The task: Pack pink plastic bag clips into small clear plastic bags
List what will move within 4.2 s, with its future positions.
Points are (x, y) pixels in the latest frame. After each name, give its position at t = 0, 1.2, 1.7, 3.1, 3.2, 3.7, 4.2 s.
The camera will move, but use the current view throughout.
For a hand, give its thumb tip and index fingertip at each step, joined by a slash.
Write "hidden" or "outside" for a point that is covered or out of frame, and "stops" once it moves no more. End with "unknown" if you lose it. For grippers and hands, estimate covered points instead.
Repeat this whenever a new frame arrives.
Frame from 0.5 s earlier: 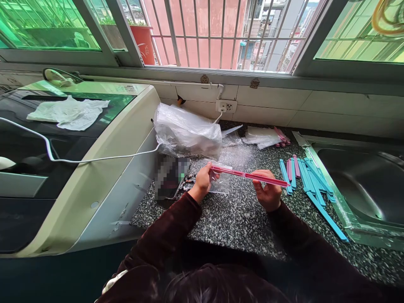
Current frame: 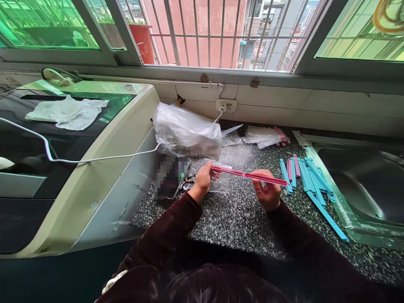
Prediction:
small clear plastic bag: (224, 179) (226, 182) (226, 183) (229, 187) stops
left hand: (210, 160)/(217, 169) (215, 161)/(220, 175) (216, 161)/(221, 175) (231, 175)/(231, 178) (230, 174)/(228, 177) (228, 172)/(224, 175) (228, 172)/(223, 176)
right hand: (254, 179)/(253, 176) (244, 180)/(246, 177) (245, 180)/(245, 178) stops

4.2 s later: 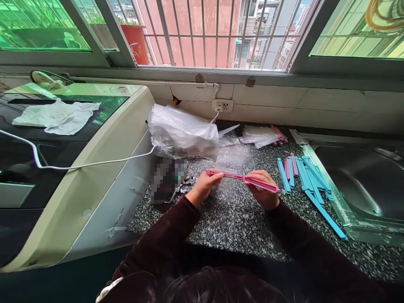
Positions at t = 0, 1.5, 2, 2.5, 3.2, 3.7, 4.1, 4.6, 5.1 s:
pink plastic bag clip: (244, 178) (231, 180) (229, 179) (229, 179) (228, 179) (228, 181) (229, 180) (231, 177) (232, 177)
left hand: (225, 174)/(221, 178) (227, 177)/(223, 180) (229, 181)/(226, 180) (230, 184)/(227, 178) (230, 181)/(228, 180) (232, 181)/(228, 180) (230, 181)/(229, 181) (226, 180)/(227, 178) (229, 176)/(228, 176)
right hand: (245, 181)/(246, 178) (241, 184)/(241, 181) (240, 184)/(238, 181) (240, 184)/(239, 180) (240, 184)/(238, 180) (239, 184)/(238, 183) (240, 184)/(238, 181) (242, 181)/(240, 179) (241, 181)/(242, 177)

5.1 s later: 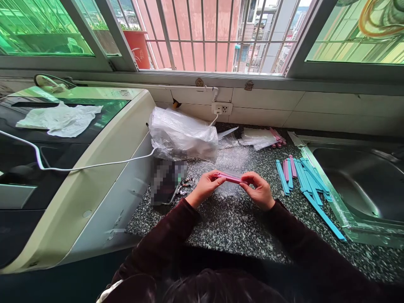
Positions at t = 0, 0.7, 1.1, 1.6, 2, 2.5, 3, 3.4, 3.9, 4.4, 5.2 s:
pink plastic bag clip: (231, 178) (232, 179) (233, 174) (236, 173) (231, 180) (229, 174) (230, 174) (233, 174) (265, 143) (266, 132) (266, 135)
small clear plastic bag: (230, 186) (231, 186) (234, 182) (236, 179) (230, 186) (228, 183) (229, 182) (234, 184) (258, 148) (259, 138) (257, 140)
left hand: (228, 178)/(227, 178) (228, 178)/(225, 182) (233, 185)/(229, 184) (233, 188)/(227, 193) (230, 182)/(228, 180) (225, 176)/(223, 176) (224, 174)/(222, 175) (232, 170)/(230, 176) (256, 146)/(250, 141) (262, 146)/(258, 138) (229, 164)/(228, 164)
right hand: (240, 183)/(241, 179) (240, 183)/(240, 182) (243, 180)/(244, 180) (247, 178)/(247, 178) (239, 184)/(241, 184) (235, 186)/(237, 190) (239, 181)/(241, 176) (245, 178)/(244, 177) (270, 150)/(272, 151) (267, 137)/(270, 138) (219, 146)/(222, 151)

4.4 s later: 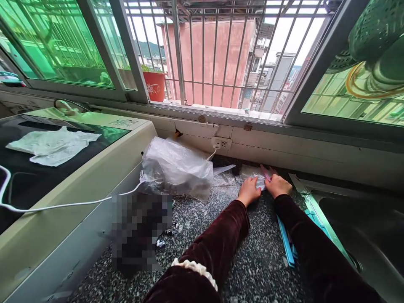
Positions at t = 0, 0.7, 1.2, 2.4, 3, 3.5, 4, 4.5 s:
small clear plastic bag: hidden (203, 184) (198, 193) (236, 268) (240, 265) (263, 262) (263, 246) (240, 232)
left hand: (261, 188)/(257, 177) (223, 207)/(222, 207) (189, 177)/(187, 176) (209, 279)/(213, 270) (215, 248)/(217, 235) (229, 222)/(229, 220) (239, 225)/(228, 202) (222, 231)/(222, 223)
right hand: (267, 178)/(271, 179) (214, 184)/(217, 190) (213, 198)/(217, 202) (260, 276)/(270, 283) (261, 263)/(265, 263) (280, 264)/(278, 255) (294, 257)/(294, 254) (263, 238)/(266, 237)

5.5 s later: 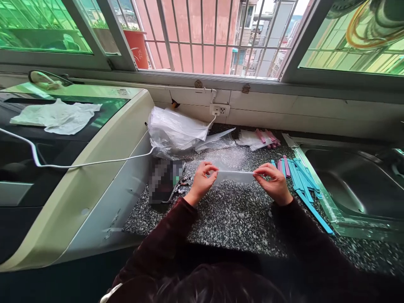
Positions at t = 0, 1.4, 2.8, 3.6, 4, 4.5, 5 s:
small clear plastic bag: (235, 178) (234, 193) (232, 191) (229, 194) (231, 196) (226, 192) (225, 197)
pink plastic bag clip: (287, 167) (287, 167) (287, 167) (284, 164) (278, 155) (244, 164) (234, 178)
left hand: (217, 172)/(218, 172) (236, 170)/(231, 176) (234, 180)/(230, 185) (234, 182)/(230, 188) (233, 183)/(233, 185) (228, 178)/(230, 179) (227, 181)/(227, 181)
right hand: (254, 174)/(254, 175) (249, 183)/(250, 185) (297, 171)/(295, 172) (286, 170)/(289, 174) (282, 165)/(285, 167) (252, 173)/(254, 175) (242, 184)/(244, 185)

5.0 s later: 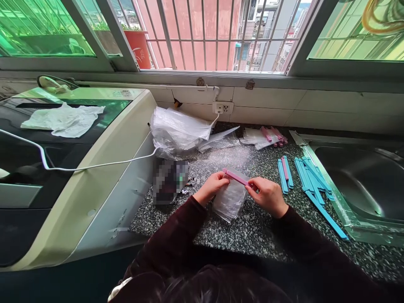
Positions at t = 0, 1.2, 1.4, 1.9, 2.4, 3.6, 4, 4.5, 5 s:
left hand: (231, 182)/(230, 182) (238, 179)/(232, 185) (229, 171)/(232, 184) (231, 173)/(232, 184) (229, 173)/(231, 183) (228, 169)/(228, 182) (229, 170)/(229, 183) (226, 170)/(229, 181) (226, 169)/(230, 179)

